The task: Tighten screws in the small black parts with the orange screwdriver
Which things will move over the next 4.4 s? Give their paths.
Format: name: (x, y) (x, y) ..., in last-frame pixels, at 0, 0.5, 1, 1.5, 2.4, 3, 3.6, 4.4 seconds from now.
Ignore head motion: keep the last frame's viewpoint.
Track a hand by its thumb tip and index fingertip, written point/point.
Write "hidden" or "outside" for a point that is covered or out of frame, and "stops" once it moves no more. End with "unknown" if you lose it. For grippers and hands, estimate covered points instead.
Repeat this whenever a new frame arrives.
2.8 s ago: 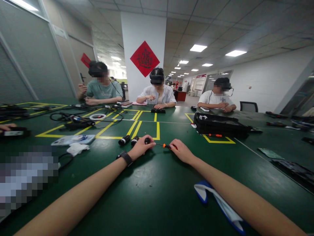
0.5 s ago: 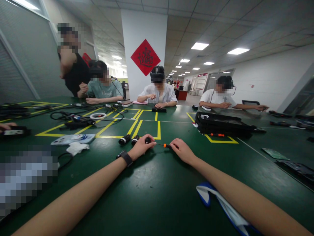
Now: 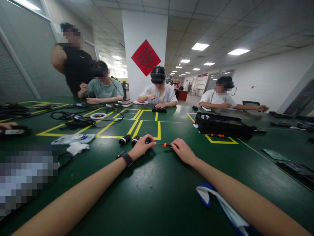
right hand: (173, 144)/(171, 146) (173, 144)/(171, 146) (173, 144)/(171, 147) (173, 145)/(171, 147) (171, 150)/(170, 146) (168, 150)/(167, 147) stops

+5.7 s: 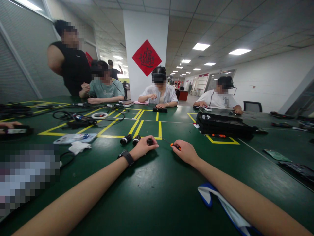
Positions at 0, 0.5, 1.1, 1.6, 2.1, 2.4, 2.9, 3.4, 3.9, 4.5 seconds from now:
orange and black screwdriver: (174, 145) (173, 148) hidden hidden hidden hidden (178, 151) stops
small black cylindrical part with stem: (150, 142) (149, 144) (166, 152) (168, 149) (167, 150) (168, 149) (167, 145) (168, 149) (167, 151) (165, 147)
left hand: (159, 145)/(157, 144) (152, 141)/(153, 136) (168, 144)/(170, 152) (167, 154)/(167, 146) (166, 156)/(166, 146) (166, 157)/(166, 145) (167, 152)/(166, 144) (169, 156)/(172, 145) (169, 157)/(169, 151) (168, 155)/(167, 145)
right hand: (173, 146)/(175, 148) (171, 149)/(173, 146) (163, 160)/(166, 147) (165, 154)/(168, 145) (167, 157)/(165, 145) (168, 157)/(166, 145) (169, 149)/(169, 141) (166, 155)/(170, 146) (169, 157)/(166, 147) (172, 151)/(166, 144)

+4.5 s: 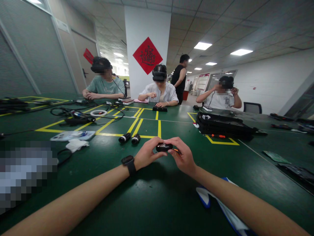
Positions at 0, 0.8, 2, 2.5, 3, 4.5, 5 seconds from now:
small black cylindrical part with stem: (164, 147) (166, 141) (250, 149) (252, 148) hidden (250, 147) (250, 147)
left hand: (167, 155)/(166, 145) (165, 145)/(165, 139) (158, 153)/(157, 147) (159, 150)/(158, 150) (159, 149)/(158, 150) (167, 150)/(167, 142) (167, 150)/(168, 143)
right hand: (171, 151)/(166, 144) (171, 146)/(171, 136) (250, 152)/(254, 149) (248, 151)/(253, 147) unknown

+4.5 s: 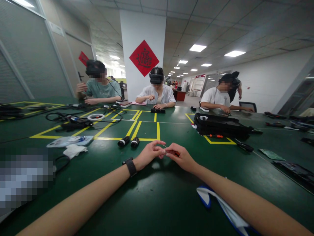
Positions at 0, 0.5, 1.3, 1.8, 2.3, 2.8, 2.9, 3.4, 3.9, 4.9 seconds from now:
left hand: (166, 152)/(166, 145) (167, 152)/(167, 146) (168, 159)/(172, 154) (168, 161)/(173, 156) (168, 161)/(173, 156) (168, 162)/(173, 157) (168, 162)/(173, 158) (168, 163)/(173, 159) stops
right hand: (168, 155)/(164, 152) (169, 152)/(168, 153) (233, 140)/(232, 140) (243, 143)/(244, 143) (243, 144)/(243, 144) (242, 144)/(243, 145) (241, 145)/(243, 144) (242, 147)/(244, 145) (242, 147)/(243, 144) (247, 148)/(248, 144)

